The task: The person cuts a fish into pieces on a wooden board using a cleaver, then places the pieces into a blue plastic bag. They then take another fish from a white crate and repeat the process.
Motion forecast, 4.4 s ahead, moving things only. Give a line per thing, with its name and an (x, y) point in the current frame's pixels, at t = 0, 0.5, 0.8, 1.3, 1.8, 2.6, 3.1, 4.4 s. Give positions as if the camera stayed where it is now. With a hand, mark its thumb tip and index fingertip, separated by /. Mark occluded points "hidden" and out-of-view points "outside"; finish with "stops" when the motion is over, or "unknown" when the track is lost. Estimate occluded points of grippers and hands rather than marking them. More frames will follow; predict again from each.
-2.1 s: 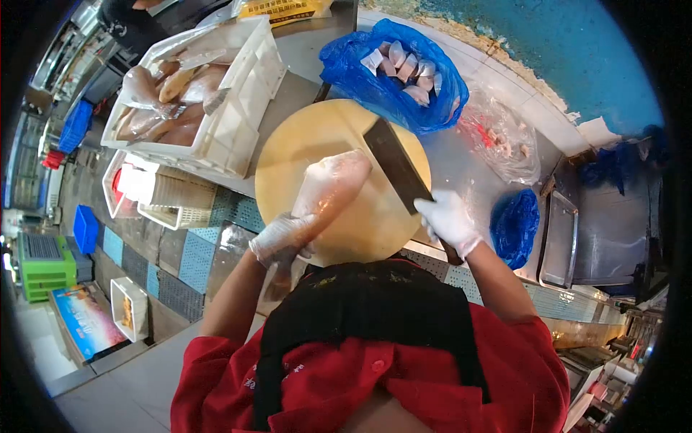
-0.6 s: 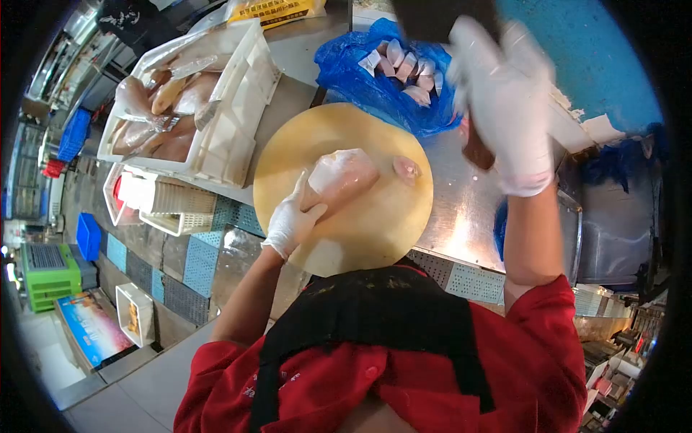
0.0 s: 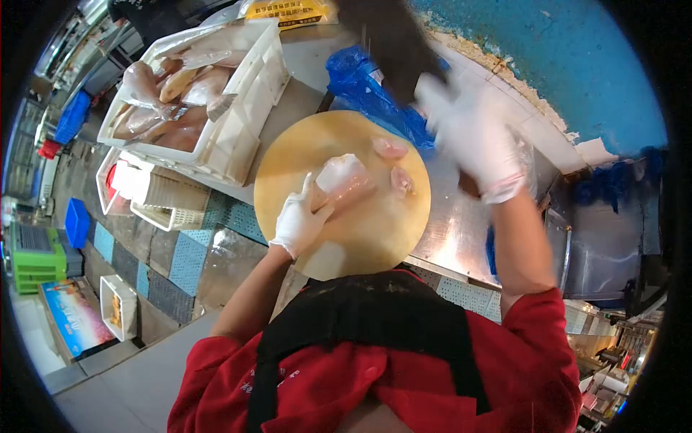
cleaver with wooden handle: (395, 52) (368, 153) (474, 64) (381, 15) (359, 103) (421, 44) (362, 79) (336, 249)
pale pink fish: (339, 184) (335, 187) (344, 180) (348, 178) (338, 188) (343, 191) (321, 224) hidden
left hand: (327, 211)/(306, 175) (329, 207)/(308, 173) (339, 203)/(314, 169) (346, 194)/(321, 167) (324, 221)/(310, 190) (324, 222)/(316, 211) (300, 255)/(293, 233) (182, 122)/(158, 101)
right hand: (429, 92)/(433, 90) (388, 174)/(397, 174) outside/(452, 15) (417, 76)/(431, 85) (390, 134)/(403, 127) (389, 61)/(400, 63) (368, 104)/(381, 93) (368, 267)/(371, 232)

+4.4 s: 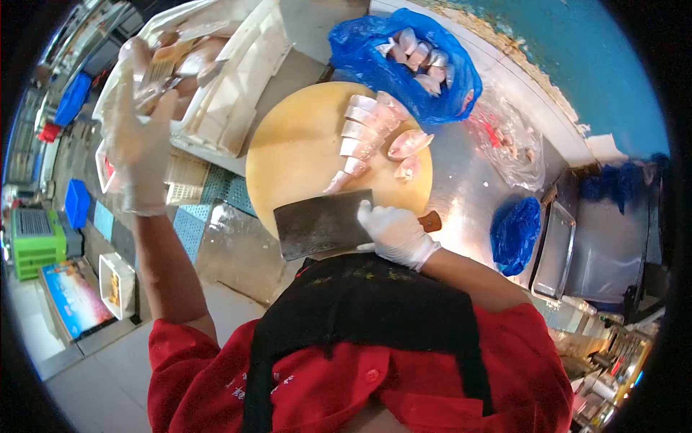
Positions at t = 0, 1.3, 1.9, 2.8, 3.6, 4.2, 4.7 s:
cleaver with wooden handle: (330, 224) (348, 218) stops
bunch of fish slices: (365, 126) (365, 126) (365, 126) (356, 132) (429, 72) stops
small fish head piece: (408, 169) (473, 169) hidden hidden hidden hidden hidden
pink fish chunk: (410, 143) (434, 126) (422, 139) (422, 139) (401, 152) (383, 162) (432, 59)
left hand: (166, 87)/(143, 68) (449, 128)/(447, 131) (379, 123)/(372, 83) (373, 139)/(374, 113) (390, 108)/(385, 86) (380, 184)/(390, 155) (433, 70)/(438, 53)
right hand: (364, 245)/(368, 208) (477, 167)/(465, 151) (467, 152)/(469, 136) (369, 148)/(375, 106) (386, 183)/(372, 158) (469, 101)/(476, 84) (518, 162)/(518, 156)

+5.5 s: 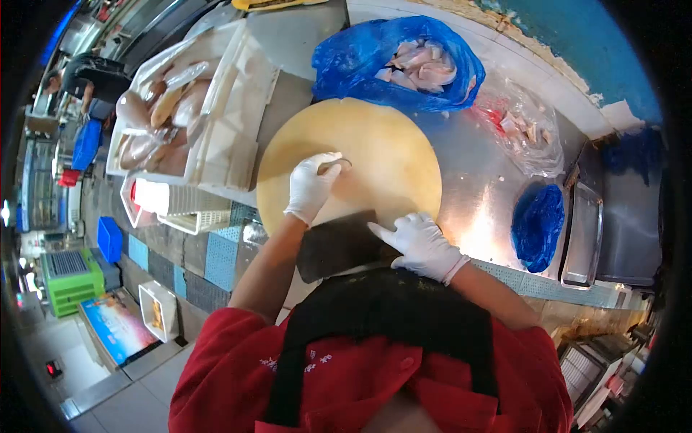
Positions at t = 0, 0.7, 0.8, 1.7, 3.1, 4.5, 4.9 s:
cleaver with wooden handle: (344, 245) (401, 204) (392, 183) (334, 177) (428, 193) (409, 187) (399, 175)
pale pink fish: (133, 113) (133, 113) (133, 113) (133, 113) (133, 113) (145, 134) (328, 220)
pink fish chunk: (333, 167) (329, 180) (331, 178) (332, 177) (283, 101) hidden hidden
left hand: (338, 164)/(340, 149) (335, 185)/(327, 172) (339, 189)/(328, 178) (328, 179)/(317, 174) (289, 104)/(278, 77) (187, 210)/(195, 213) (318, 245)/(315, 242)
right hand: (397, 259)/(378, 227) (424, 245)/(430, 245) (410, 228)/(420, 235) (371, 223)/(377, 221) (439, 243)/(439, 241) (413, 240)/(414, 237) (418, 218)/(429, 217)

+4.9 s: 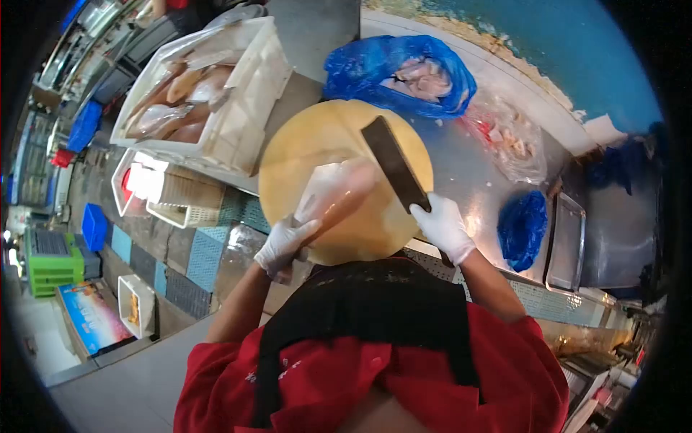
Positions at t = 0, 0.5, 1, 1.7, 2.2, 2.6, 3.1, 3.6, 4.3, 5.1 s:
cleaver with wooden handle: (397, 168) (491, 22) (368, 164) (360, 142) (443, 15) (358, 124) (361, 150) (370, 46) (339, 149) (332, 52)
pale pink fish: (333, 197) (335, 194) (323, 197) (337, 178) (342, 169) (338, 175) (336, 177) (347, 167) (337, 174) (337, 190)
left hand: (320, 221)/(316, 223) (316, 219)/(302, 217) (303, 221)/(291, 222) (322, 202)/(313, 200) (326, 191)/(316, 192) (326, 192)/(318, 193) (325, 200)/(316, 198) (333, 184)/(322, 181) (337, 193)/(319, 172) (319, 222)/(311, 200)
right hand: (414, 204)/(423, 207) (425, 3)/(427, 25) (396, 189)/(404, 189) (381, 170)/(392, 166) outside (380, 146)/(393, 144) (384, 172)/(392, 166) (375, 111)/(381, 109) (367, 161)/(378, 154) (343, 85)/(365, 87)

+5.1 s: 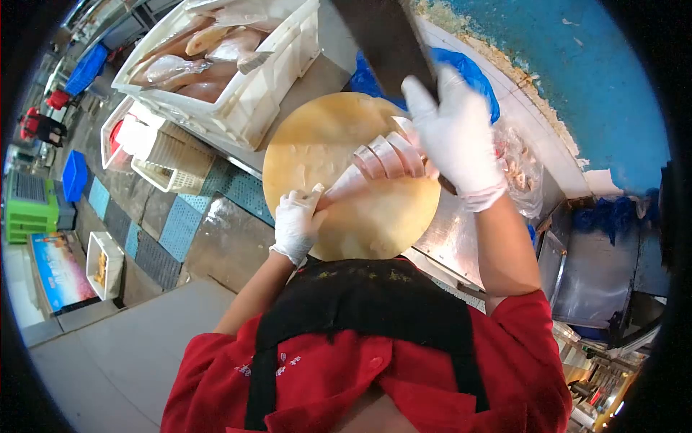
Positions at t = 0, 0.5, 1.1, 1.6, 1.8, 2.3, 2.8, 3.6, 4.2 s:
cleaver with wooden handle: (391, 45) (350, 68) (305, 97) (306, 150) (332, 185) (339, 218) stops
pale pink fish: (346, 184) (335, 190) (339, 180) (331, 194) (322, 205) hidden hidden hidden hidden
bunch of fish slices: (389, 158) (389, 158) (389, 158) (389, 158) (389, 158) (389, 158) (389, 158) (389, 158) (450, 137)
small fish head piece: (427, 158) (427, 158) (427, 158) (427, 158) (427, 158) (427, 158) (427, 158) (530, 192) hidden
left hand: (323, 213)/(318, 188) (327, 217)/(322, 191) (322, 206)/(311, 203) (322, 204)/(311, 206) (319, 204)/(308, 207) (269, 100)/(254, 74) (343, 171)/(346, 147) (509, 152)/(508, 146) (394, 182)/(391, 134)
right hand: (407, 84)/(424, 92) (387, 120)/(398, 125) (353, 154)/(372, 155) (348, 190)/(361, 190) (366, 211)/(378, 210) (373, 246)/(377, 212) (401, 204)/(407, 200) (507, 195)/(497, 192) (424, 174)/(428, 118)

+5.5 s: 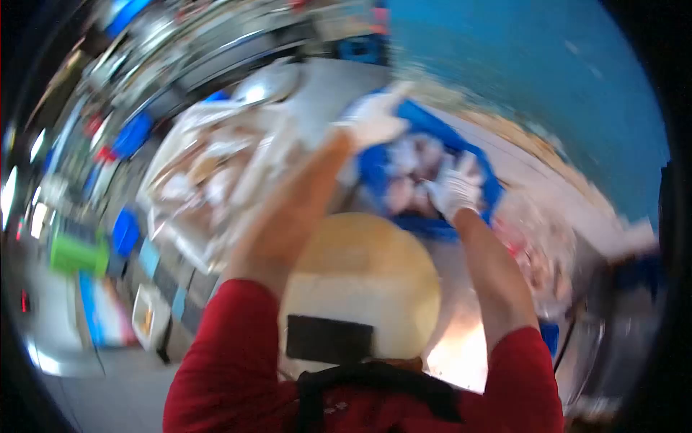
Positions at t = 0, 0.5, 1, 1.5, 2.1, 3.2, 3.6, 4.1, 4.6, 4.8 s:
cleaver with wooden handle: (333, 340) (333, 340) (336, 343) (335, 338) (423, 329) (369, 292) (447, 235) (386, 243) (387, 265) (392, 197)
pale pink fish: hidden (233, 149) (254, 126) (182, 95) (316, 323) (316, 315) (345, 302) (335, 304) stops
bunch of fish slices: (413, 179) (423, 195) stops
left hand: (402, 124)/(408, 85) (234, 126)/(238, 121) (258, 108)/(252, 101) (158, 75)/(171, 70) (276, 343)/(283, 354) (298, 324)/(295, 324) (326, 321)/(320, 314) (323, 316)/(318, 310) (323, 321)/(320, 313) (325, 321)/(322, 314)
right hand: (430, 183)/(449, 159) (387, 246)/(386, 232) (361, 378)/(367, 349) (363, 367)/(365, 334) (424, 382)/(425, 382) (386, 346)/(392, 344) (412, 341)/(422, 335) (392, 302)/(405, 293) (391, 309)/(408, 296) (396, 288)/(420, 268)

